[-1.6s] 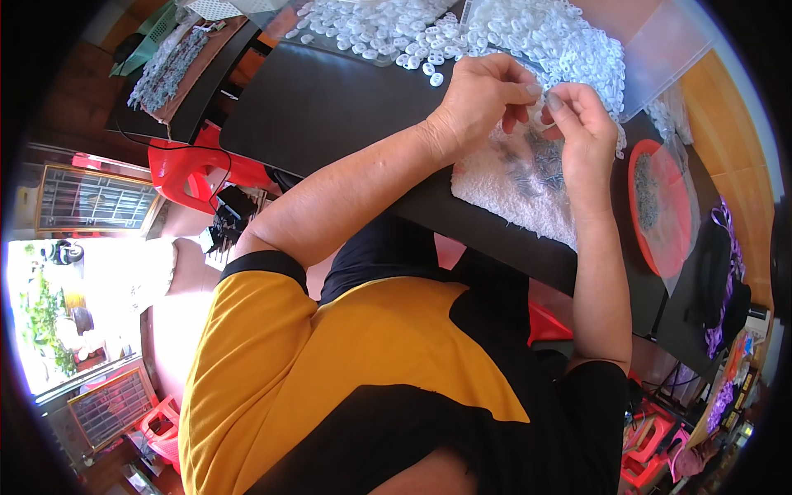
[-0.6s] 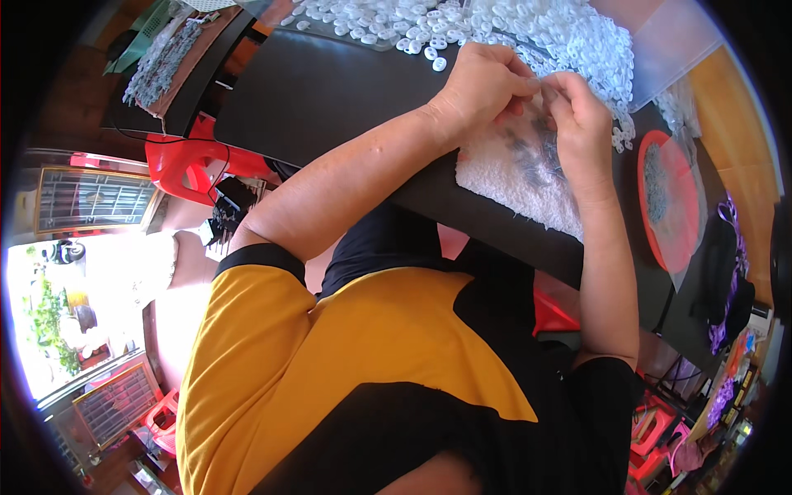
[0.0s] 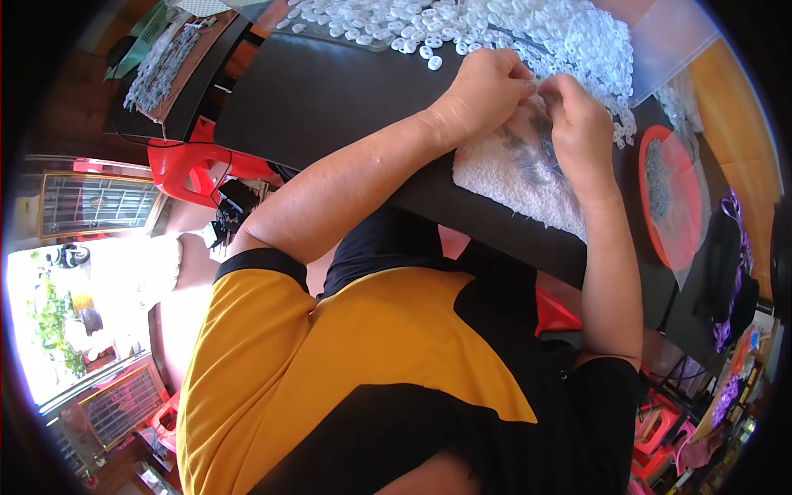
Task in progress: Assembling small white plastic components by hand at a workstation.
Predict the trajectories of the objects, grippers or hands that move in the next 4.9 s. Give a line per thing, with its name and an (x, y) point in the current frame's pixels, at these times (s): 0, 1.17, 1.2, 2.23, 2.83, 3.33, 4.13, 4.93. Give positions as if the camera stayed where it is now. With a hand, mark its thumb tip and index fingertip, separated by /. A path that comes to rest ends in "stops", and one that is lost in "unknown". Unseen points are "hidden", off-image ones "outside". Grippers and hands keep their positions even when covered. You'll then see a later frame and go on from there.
small white plastic oval piece: (540, 85) (546, 82) (547, 79) (547, 86) (551, 82) (549, 81) (565, 83) (559, 81)
left hand: (533, 86)/(524, 88) (529, 84)/(522, 88) (530, 82)/(523, 87) (545, 87)/(537, 99) (542, 83)/(537, 91) (539, 85)/(536, 92) (539, 74)/(536, 82) (538, 75)/(538, 83)
right hand: (555, 97)/(546, 90) (552, 92)/(545, 82) (554, 91)/(548, 79) (551, 81)/(550, 98) (561, 80)/(561, 80) (556, 83)/(554, 81) (565, 88)/(563, 85) (568, 79)/(559, 79)

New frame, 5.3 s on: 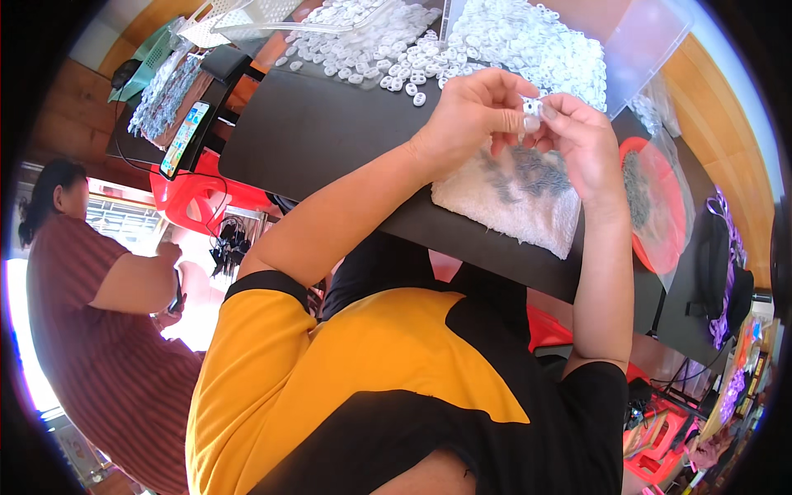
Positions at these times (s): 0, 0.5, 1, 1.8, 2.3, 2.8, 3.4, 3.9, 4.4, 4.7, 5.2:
small white plastic oval piece: (532, 108) (529, 114) (525, 120) (531, 122) (529, 122) (533, 120) (527, 128) (525, 127) (527, 124) (528, 107) (528, 106)
left hand: (533, 120)/(533, 108) (533, 133)/(534, 111) (534, 146)/(538, 117) (538, 145)/(531, 109) (538, 151)/(532, 117) (540, 152)/(537, 113) (538, 156)/(533, 123) (540, 154)/(530, 123) (534, 145)/(528, 120) (533, 123)/(527, 108) (522, 112)/(519, 118)
right hand: (548, 104)/(535, 110) (541, 112)/(530, 122) (535, 117)/(527, 124) (544, 110)/(531, 124) (543, 111)/(528, 127) (549, 108)/(535, 124) (540, 118)/(528, 135) (538, 120)/(524, 134) (539, 116)/(528, 131) (539, 109)/(530, 123) (535, 102)/(527, 108)

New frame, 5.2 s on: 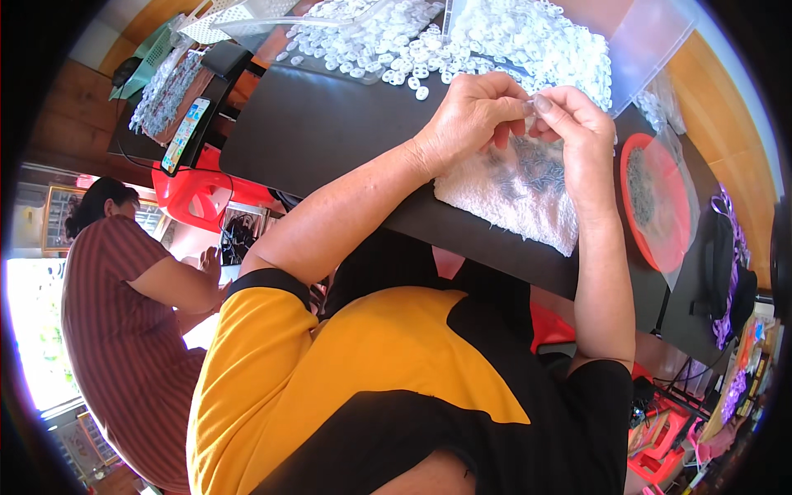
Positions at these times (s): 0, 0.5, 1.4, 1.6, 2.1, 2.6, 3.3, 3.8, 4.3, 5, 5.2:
small white plastic oval piece: (532, 101) (542, 98) (527, 106) (521, 110) (516, 110) (537, 102) stops
left hand: (526, 107)/(523, 113) (517, 105)/(518, 112) (522, 108)/(513, 117) (517, 111)/(511, 118) (512, 112)/(505, 120) (512, 101)/(509, 112) (513, 99)/(513, 111) (519, 101)/(516, 110) stops
right hand: (539, 98)/(531, 103) (550, 102)/(542, 101) (534, 111)/(536, 110) (527, 116)/(529, 115) (521, 117)/(523, 115) (543, 105)/(538, 100) (544, 102)/(538, 90) stops

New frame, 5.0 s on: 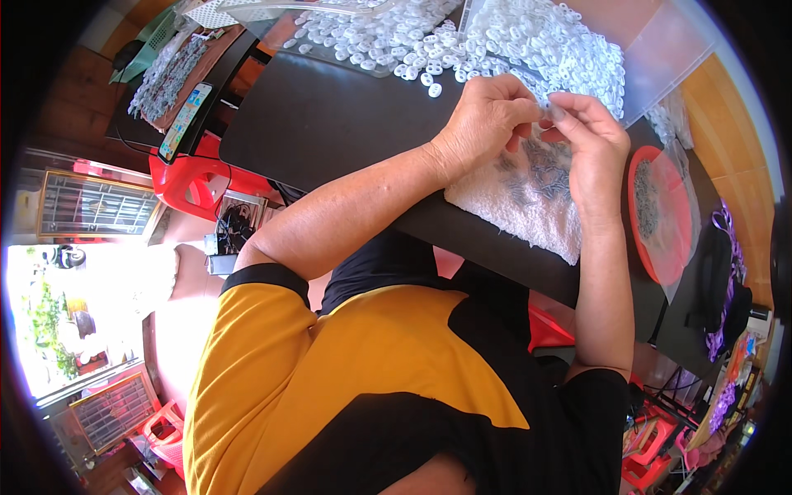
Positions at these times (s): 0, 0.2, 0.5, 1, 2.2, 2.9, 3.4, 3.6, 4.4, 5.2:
small white plastic oval piece: (551, 108) (551, 104) (551, 110) (555, 124) (542, 132) (544, 108) (546, 107) (542, 106) (553, 112) (616, 115)
left hand: (537, 110)/(532, 117) (546, 111)/(536, 118) (552, 124)/(536, 122) (556, 143)/(547, 118) (552, 156)/(541, 121) (548, 128)/(545, 107) (536, 106)/(532, 112) (536, 110)/(534, 118) (528, 114)/(527, 121) (520, 98)/(519, 107)
right hand: (557, 109)/(552, 96) (563, 108)/(557, 95) (567, 110)/(561, 91) (568, 119)/(560, 106) (553, 123)/(542, 137) (557, 109)/(547, 119) (551, 105)/(545, 105) (552, 107)/(545, 107) (558, 117)/(554, 108) (613, 111)/(613, 113)

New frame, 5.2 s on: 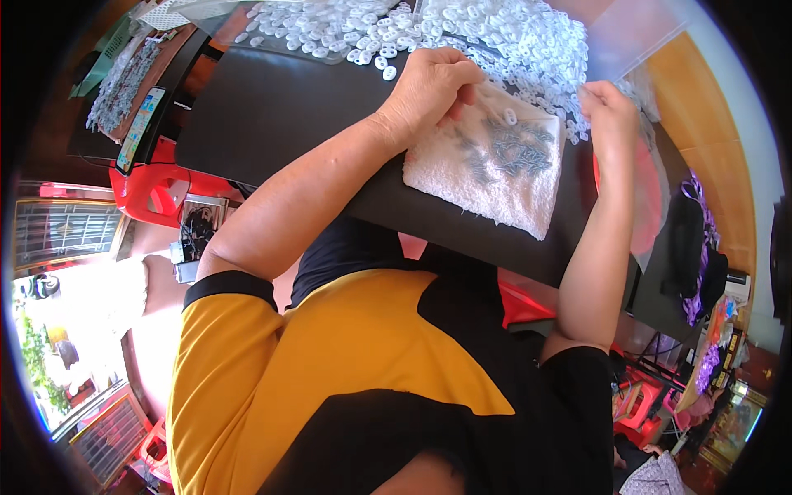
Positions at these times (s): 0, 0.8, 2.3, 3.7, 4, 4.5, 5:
small white plastic oval piece: (510, 116) (499, 97) (459, 80) (512, 77) (512, 77) (511, 77) (508, 83)
left hand: (481, 75)/(480, 85) (477, 67)/(478, 80) (450, 44)/(454, 52) (493, 79)/(491, 85) (492, 81)/(492, 88) (503, 83)/(498, 80) (504, 98)/(499, 74)
right hand: (578, 87)/(578, 88) (510, 102)/(512, 100) (472, 98)/(470, 95) (525, 74)/(513, 78) (524, 76)/(513, 80) (521, 75)/(509, 73) (519, 79)/(505, 86)

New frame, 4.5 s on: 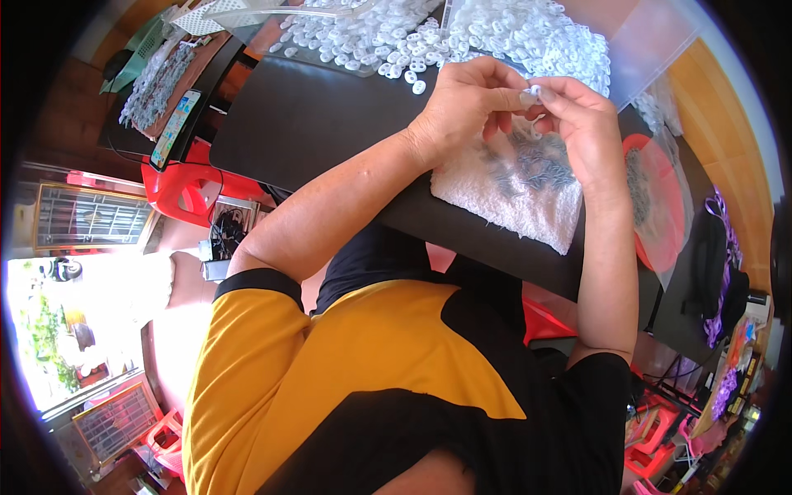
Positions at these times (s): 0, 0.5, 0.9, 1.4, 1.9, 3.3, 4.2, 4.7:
small white plastic oval piece: (532, 92) (529, 97) (532, 106) (530, 108) (526, 110) (529, 115) (533, 98) (541, 103)
left hand: (525, 98)/(521, 95) (527, 113)/(521, 89) (533, 129)/(527, 97) (536, 132)/(526, 100) (537, 132)/(526, 104) (538, 131)/(536, 112) (525, 101)/(521, 108) (514, 100)/(514, 105)
right hand: (543, 90)/(531, 88) (540, 94)/(528, 101) (543, 96)/(531, 108) (540, 98)/(526, 108) (537, 101)/(525, 116) (541, 110)/(528, 122) (536, 96)/(528, 101) (545, 99)/(535, 106)

